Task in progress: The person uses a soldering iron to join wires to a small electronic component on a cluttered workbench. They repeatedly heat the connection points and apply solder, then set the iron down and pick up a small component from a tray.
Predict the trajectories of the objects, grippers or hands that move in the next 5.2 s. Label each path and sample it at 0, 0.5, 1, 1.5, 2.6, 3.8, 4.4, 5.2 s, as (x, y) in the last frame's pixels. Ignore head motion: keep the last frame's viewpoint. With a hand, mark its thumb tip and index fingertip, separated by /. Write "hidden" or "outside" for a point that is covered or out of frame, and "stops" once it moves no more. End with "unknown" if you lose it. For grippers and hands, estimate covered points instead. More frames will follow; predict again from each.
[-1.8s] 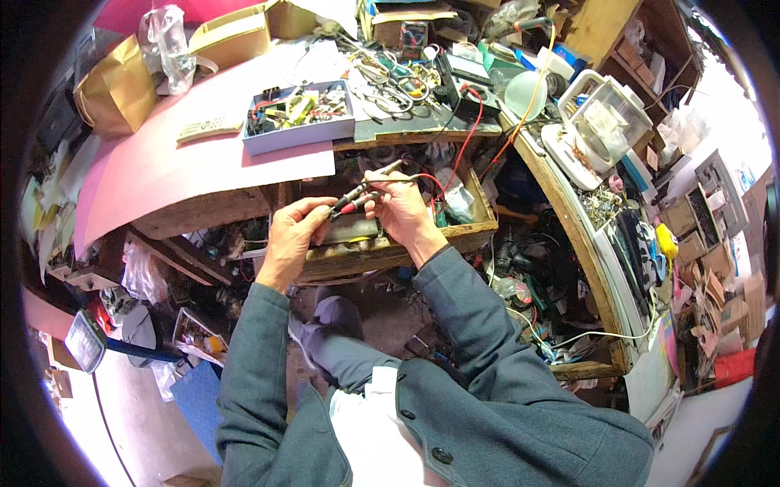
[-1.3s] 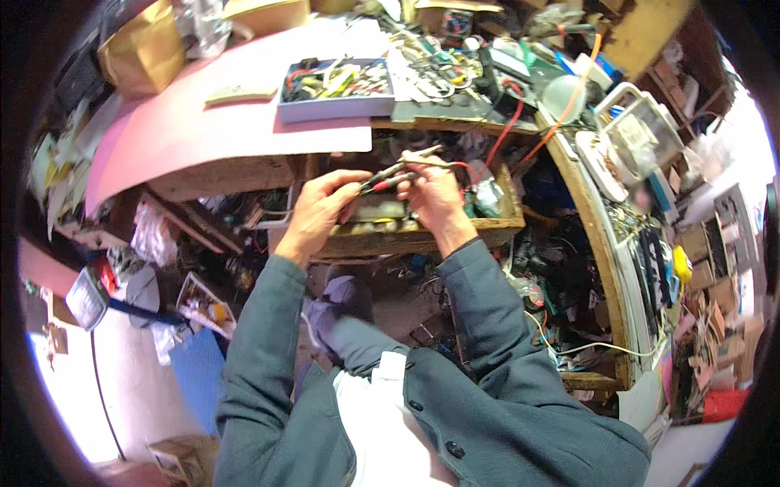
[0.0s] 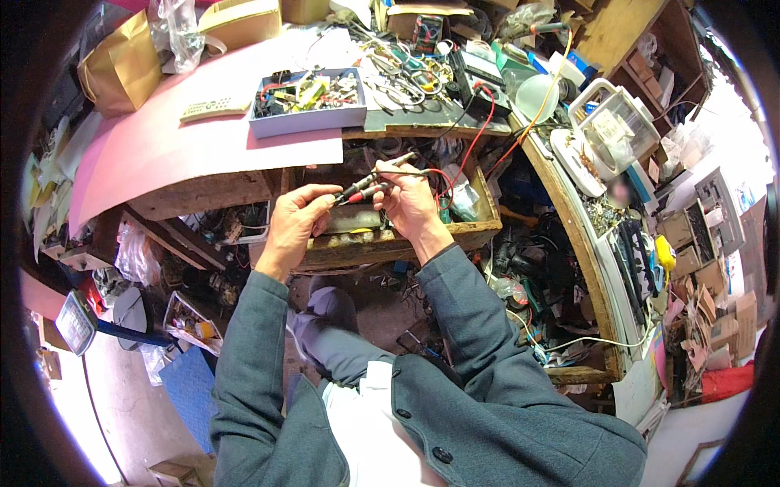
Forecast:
left hand: (332, 199)/(340, 192) (331, 201)/(338, 192) (332, 199)/(338, 187) (333, 200)/(343, 189) (334, 202)/(343, 197) (352, 224)/(347, 222) (354, 223)/(350, 223) (353, 216)/(348, 222)
right hand: (384, 164)/(380, 168) (382, 165)/(379, 169) (381, 164)/(378, 169) (386, 164)/(383, 168) (387, 165)/(384, 170) outside outside outside

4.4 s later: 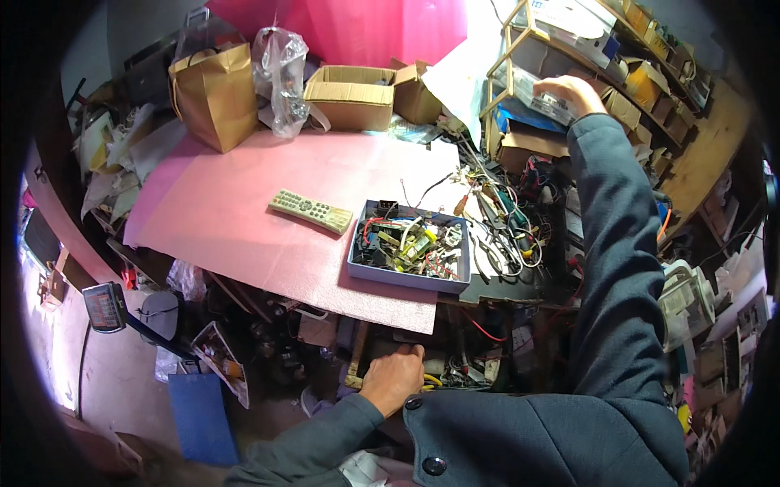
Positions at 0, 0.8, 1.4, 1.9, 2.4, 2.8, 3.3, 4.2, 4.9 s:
clear plastic parts box with lid: (536, 95) (542, 99) (518, 221) (491, 227) (497, 220) (511, 225) stops
small black and red switch: hidden hidden hidden hidden hidden (527, 247) (561, 238) (565, 256) (564, 257)
left hand: (418, 363)/(413, 359) (419, 357)/(411, 358) (418, 355)/(414, 351) (416, 356)/(409, 356) (415, 354)/(410, 352) (414, 356)/(410, 353) (412, 356)/(409, 352) (439, 357)/(442, 346) (539, 250)/(545, 236)
right hand: (536, 91)/(542, 94) (566, 98)/(549, 93) (531, 243)/(553, 179) (508, 232)/(525, 185) (536, 213)/(544, 190) (532, 253)/(529, 242) (568, 240)/(567, 228) (561, 264)/(571, 254) (560, 262)/(569, 254)

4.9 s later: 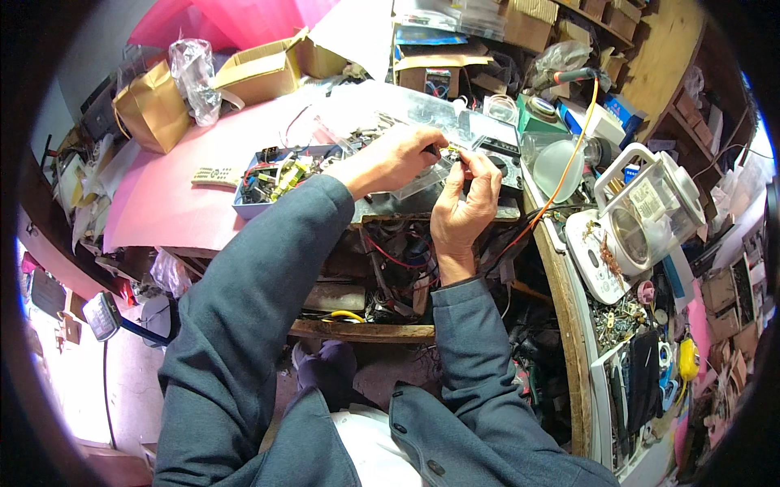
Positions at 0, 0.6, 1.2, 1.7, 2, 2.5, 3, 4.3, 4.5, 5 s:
red and black multimeter probes: hidden hidden hidden hidden hidden hidden (401, 258) (411, 254) (407, 278) (386, 275)
small black and red switch: (462, 159) (460, 159) (413, 172) (325, 249) (327, 269) (334, 270) (332, 267) (339, 272) (335, 272) (340, 282)
left hand: (436, 159)/(444, 144) (432, 160)/(441, 144) (406, 184)/(409, 166) (311, 252)/(329, 250) (321, 271)/(327, 264) (330, 278)/(331, 263) (332, 277)/(334, 258) (334, 282)/(337, 264) (332, 283)/(335, 265) (335, 291)/(344, 274)
right hand: (459, 166)/(465, 154) (458, 167)/(466, 154) (423, 180)/(429, 168) (381, 211)/(378, 206) (359, 233)/(356, 233) (396, 240)/(406, 240) (390, 265)/(405, 256) (421, 247)/(407, 240) (405, 251)/(402, 255) (396, 257)/(388, 256)

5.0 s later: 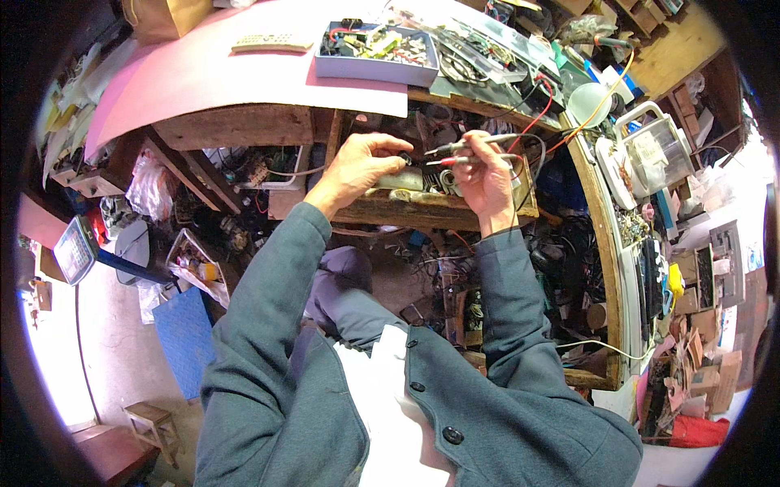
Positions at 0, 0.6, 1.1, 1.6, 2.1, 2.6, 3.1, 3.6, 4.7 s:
red and black multimeter probes: (461, 152) (443, 154) stops
right hand: (474, 135)/(466, 134) (450, 138)/(446, 143) (447, 139)/(443, 145) (444, 142)/(441, 147) (444, 141)/(440, 148) (444, 141)/(439, 146) (448, 140)/(445, 145) (449, 140)/(447, 142) (446, 141)/(441, 145)

